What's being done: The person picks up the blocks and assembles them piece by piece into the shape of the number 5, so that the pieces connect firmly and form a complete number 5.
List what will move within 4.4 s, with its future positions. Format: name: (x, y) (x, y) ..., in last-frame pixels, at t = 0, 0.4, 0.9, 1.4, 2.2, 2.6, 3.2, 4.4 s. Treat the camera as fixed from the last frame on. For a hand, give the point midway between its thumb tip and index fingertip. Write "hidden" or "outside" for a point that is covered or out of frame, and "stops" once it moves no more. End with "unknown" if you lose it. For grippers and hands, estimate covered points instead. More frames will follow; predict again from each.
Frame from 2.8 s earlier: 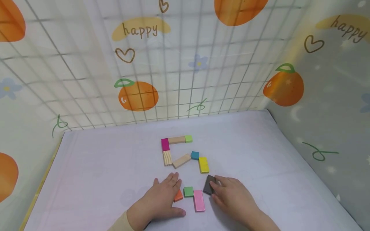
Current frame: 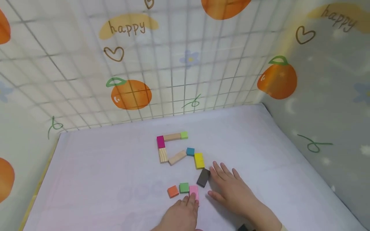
green square block: (184, 187) (184, 187) (184, 187) (184, 187) (184, 187) (184, 187) (184, 187) (179, 200)
left hand: (211, 213) (212, 214) (216, 227) (216, 214) (210, 215) (209, 214) (209, 212) (196, 216)

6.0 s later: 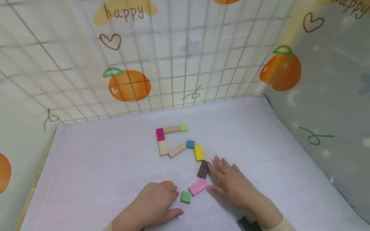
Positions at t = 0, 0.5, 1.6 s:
orange square block: (167, 184) (169, 186) (175, 194)
left hand: (191, 202) (183, 199) (189, 207)

